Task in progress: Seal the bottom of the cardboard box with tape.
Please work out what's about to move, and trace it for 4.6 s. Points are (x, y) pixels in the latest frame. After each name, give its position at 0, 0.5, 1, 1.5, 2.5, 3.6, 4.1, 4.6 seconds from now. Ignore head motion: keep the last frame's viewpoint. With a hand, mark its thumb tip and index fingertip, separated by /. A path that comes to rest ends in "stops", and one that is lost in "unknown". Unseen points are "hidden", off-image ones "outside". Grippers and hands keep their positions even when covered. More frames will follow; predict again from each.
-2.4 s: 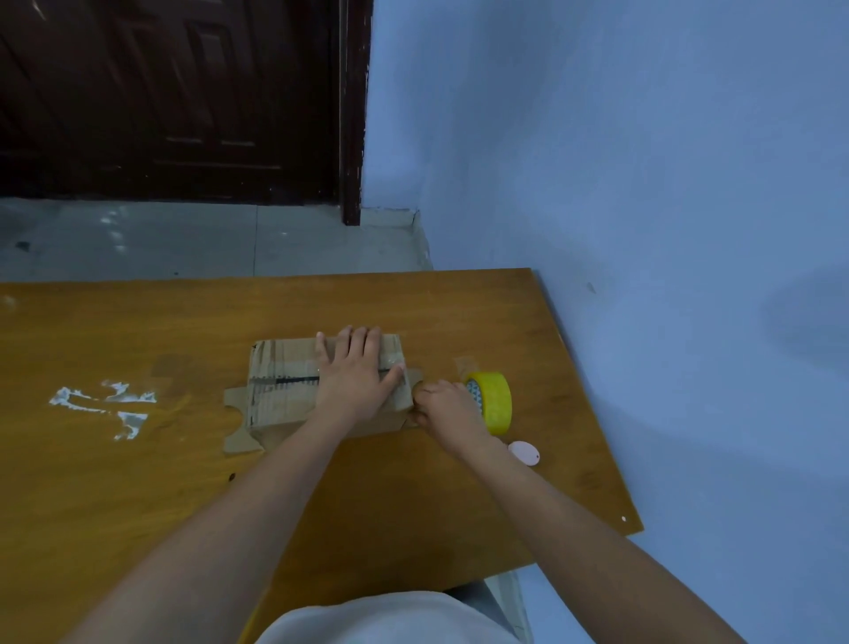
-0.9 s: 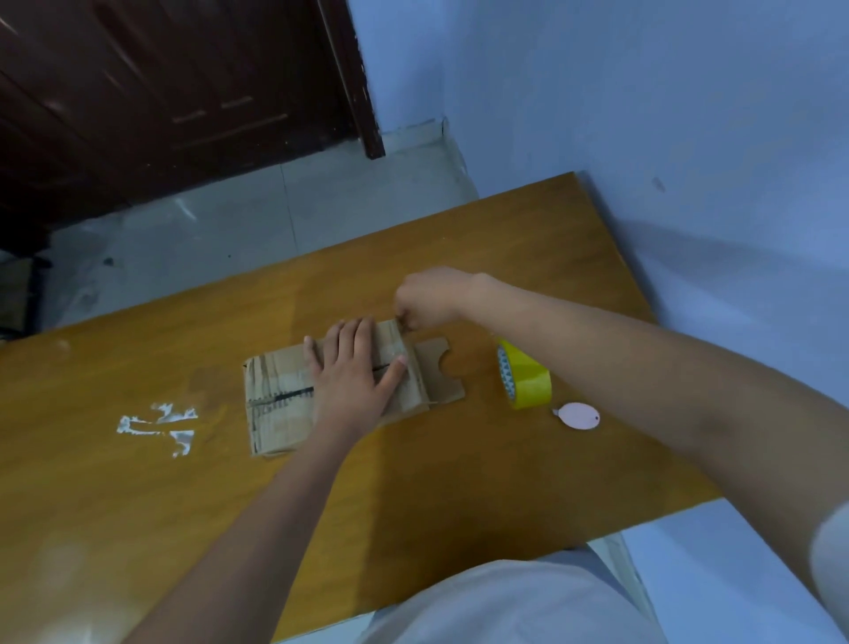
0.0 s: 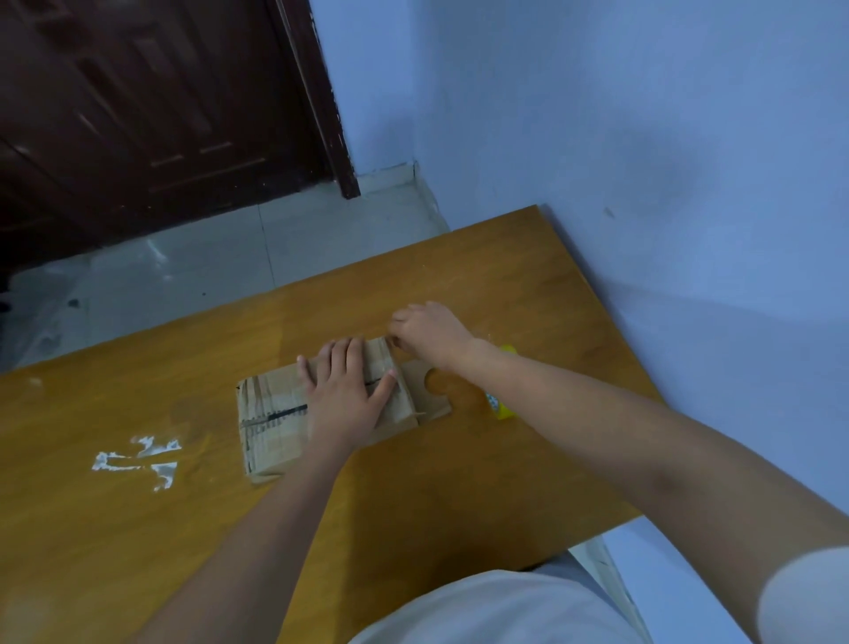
left hand: (391, 366)/(356, 337) (391, 367)/(356, 336) (390, 367)/(356, 337) (389, 366)/(358, 337) (390, 366)/(355, 325) (391, 367)/(357, 326) (390, 366)/(357, 326) (230, 425)/(191, 428)
right hand: (397, 331)/(389, 329) (410, 330)/(406, 327) (389, 334)/(386, 329) (400, 347)/(396, 345) (419, 421)/(423, 401) (417, 398)/(429, 381) (414, 346)/(423, 349) (349, 358)/(352, 337)

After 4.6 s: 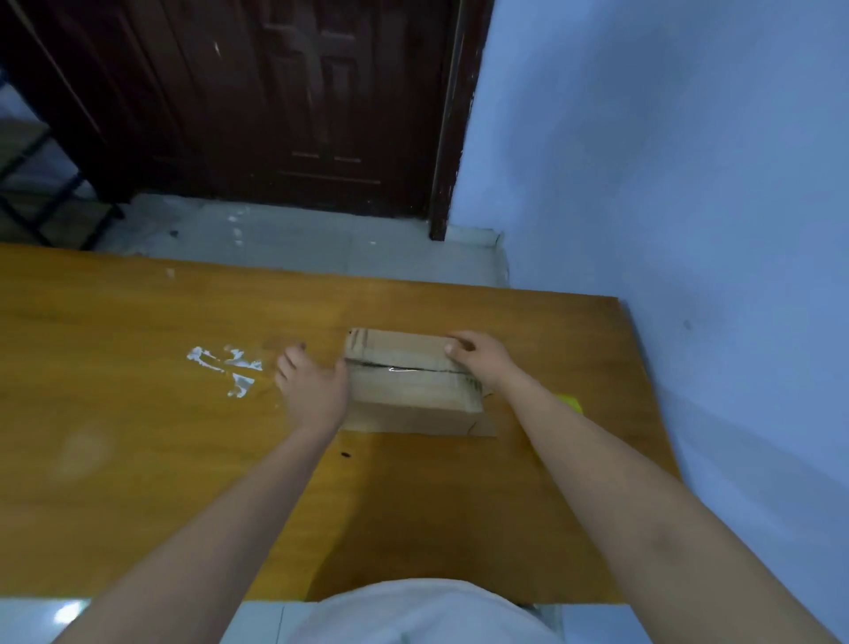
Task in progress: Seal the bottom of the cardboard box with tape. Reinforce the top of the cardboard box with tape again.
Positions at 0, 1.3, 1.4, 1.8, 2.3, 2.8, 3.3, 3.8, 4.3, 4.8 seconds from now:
brown cardboard box: (410, 381) (403, 372) (398, 367) stops
yellow tape roll: (568, 406) (568, 406) (568, 406) (568, 406) (568, 406) (569, 419) (575, 434) (577, 381) (561, 249) (542, 270)
left hand: (337, 359)/(304, 349) (435, 399)/(431, 320) (426, 397)/(434, 317) (442, 373)/(449, 312) (554, 392)/(530, 391) (554, 399)/(530, 401) (538, 382)/(542, 390) (535, 299)/(537, 316) (479, 173)/(489, 181) (488, 197)/(493, 210)
right hand: (445, 347)/(447, 334) (426, 424)/(426, 434) (450, 413)/(456, 428) (572, 366)/(569, 380) (552, 391)/(559, 401) (547, 392)/(546, 402) (552, 402)/(562, 400) (547, 333)/(539, 332) (543, 241)/(542, 246) (539, 231)/(548, 263)

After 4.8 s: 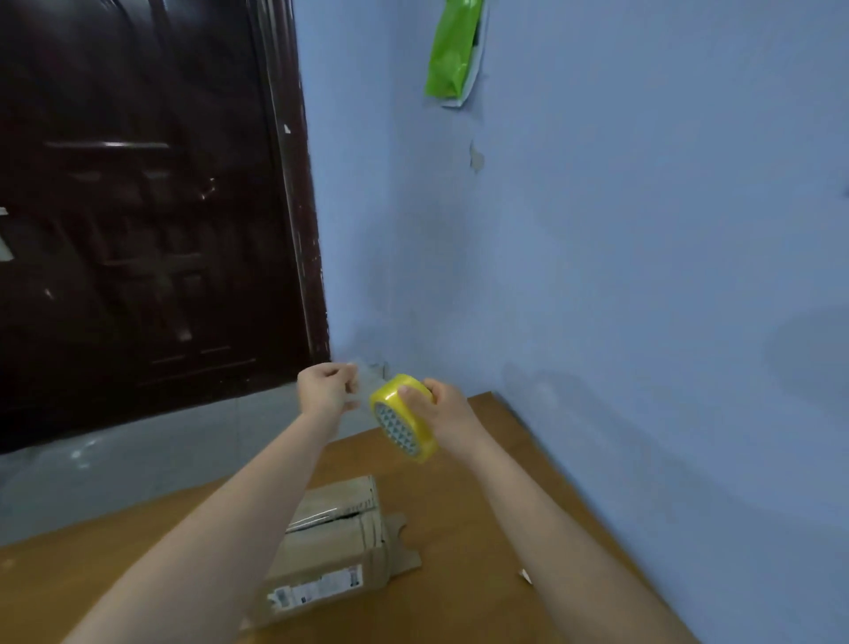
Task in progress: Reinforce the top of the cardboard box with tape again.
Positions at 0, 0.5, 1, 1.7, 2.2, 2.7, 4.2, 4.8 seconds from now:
yellow tape roll: (405, 418) (402, 497) (401, 531) (387, 561) (392, 574) (391, 580) stops
left hand: (352, 367)/(359, 375) (362, 399)/(364, 412) (364, 413)/(364, 424) (370, 449)/(370, 451) (371, 447)/(371, 452) (371, 450)/(372, 457) (371, 458)/(368, 470) (358, 476)/(354, 486)
right hand: (394, 388)/(411, 406) (381, 449)/(405, 461) (380, 491)/(399, 516) (365, 536)/(370, 543) (375, 545)/(377, 556) (372, 549)/(371, 560) (381, 557)/(383, 565) (379, 562)/(379, 566)

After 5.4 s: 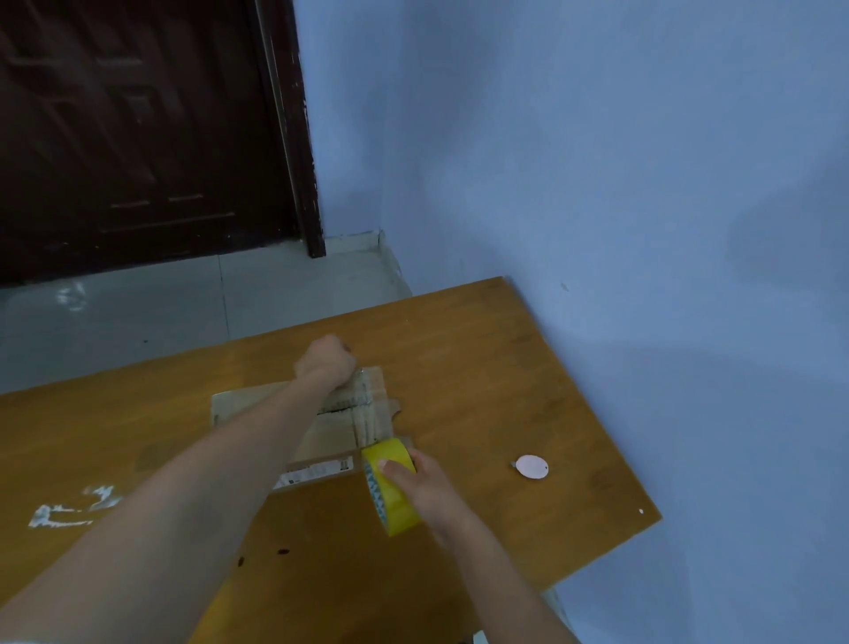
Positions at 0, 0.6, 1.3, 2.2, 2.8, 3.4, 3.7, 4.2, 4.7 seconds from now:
yellow tape roll: (393, 486) (381, 499) (372, 528) (379, 524) (383, 541) (387, 549) (402, 534) (402, 520) (402, 518)
left hand: (346, 354)/(344, 360) (363, 426)/(365, 386) (362, 426)/(367, 387) (362, 424)/(366, 384) (367, 425)/(370, 385) (399, 506)/(377, 418) (405, 509)/(367, 414) (414, 491)/(369, 403) (411, 491)/(371, 399)
right hand: (376, 461)/(376, 468) (373, 471)/(368, 482) (368, 484)/(367, 506) (377, 497)/(384, 513) (382, 499)/(396, 513) (393, 502)/(395, 519) (409, 490)/(406, 506) (414, 476)/(403, 498) (410, 473)/(404, 494)

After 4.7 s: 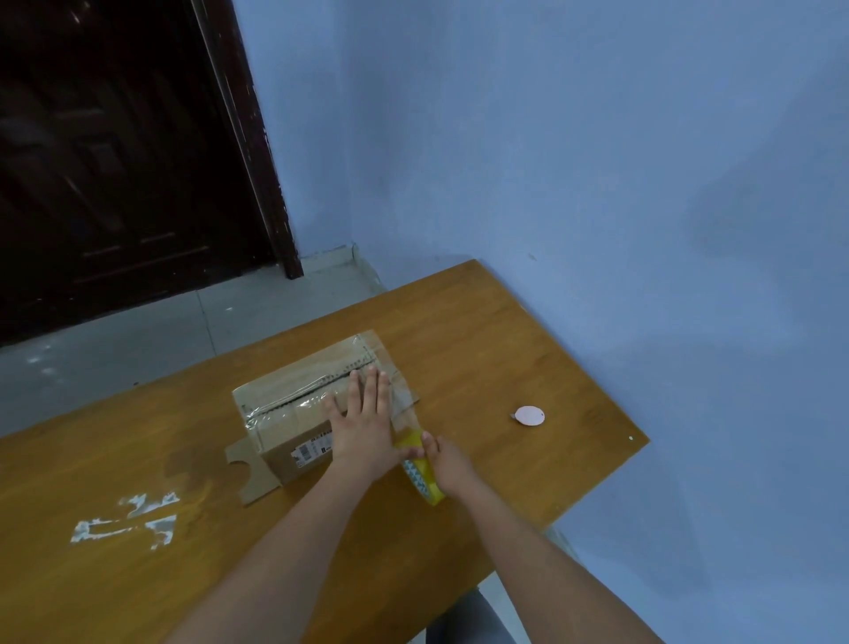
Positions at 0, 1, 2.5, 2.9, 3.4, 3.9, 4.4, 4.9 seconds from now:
small pink oval cutter: (529, 416) (529, 416) (524, 413) (523, 412) (483, 396) (428, 403) (420, 403) (416, 403)
right hand: (423, 430)/(420, 453) (421, 435)/(418, 457) (523, 414)/(527, 405) (522, 415)/(523, 405) (471, 399)/(482, 405) (417, 414)/(416, 403) (408, 416)/(408, 401) (405, 416)/(407, 402)

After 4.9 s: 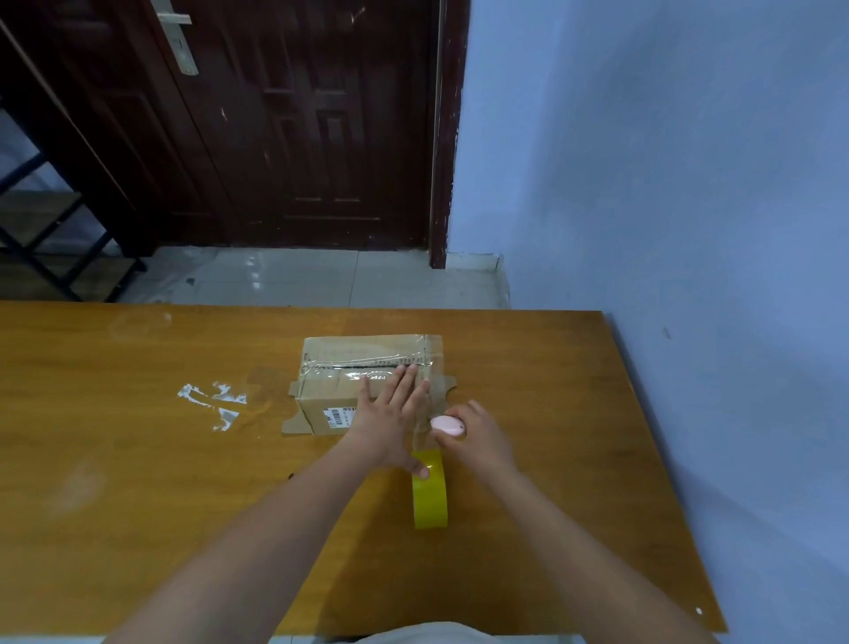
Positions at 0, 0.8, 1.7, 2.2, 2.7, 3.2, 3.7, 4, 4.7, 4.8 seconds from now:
brown cardboard box: (367, 384) (367, 384) (367, 382) (370, 383) (370, 381) (369, 380) (367, 384) (358, 385) (351, 372) (349, 376)
yellow tape roll: (428, 489) (428, 489) (428, 489) (427, 489) (427, 489) (423, 492) (424, 490) (432, 478) (460, 473) (460, 471)
small pink oval cutter: (447, 425) (447, 421) (545, 486) stops
left hand: (433, 470)/(423, 374) (432, 471)/(423, 374) (434, 471)/(423, 373) (437, 432)/(424, 374) (431, 397)/(414, 374) (426, 400)/(416, 375) (407, 415)/(418, 377) (416, 411)/(408, 386) (377, 404)/(403, 373) (383, 399)/(404, 374)
right hand: (430, 431)/(441, 419) (431, 425)/(444, 416) (470, 439)/(493, 418) (426, 440)/(429, 436) (428, 440)/(425, 437) (437, 453)/(428, 446) (440, 450)/(433, 441) (447, 442)/(443, 434) (484, 428)/(476, 426) (487, 426)/(479, 422)

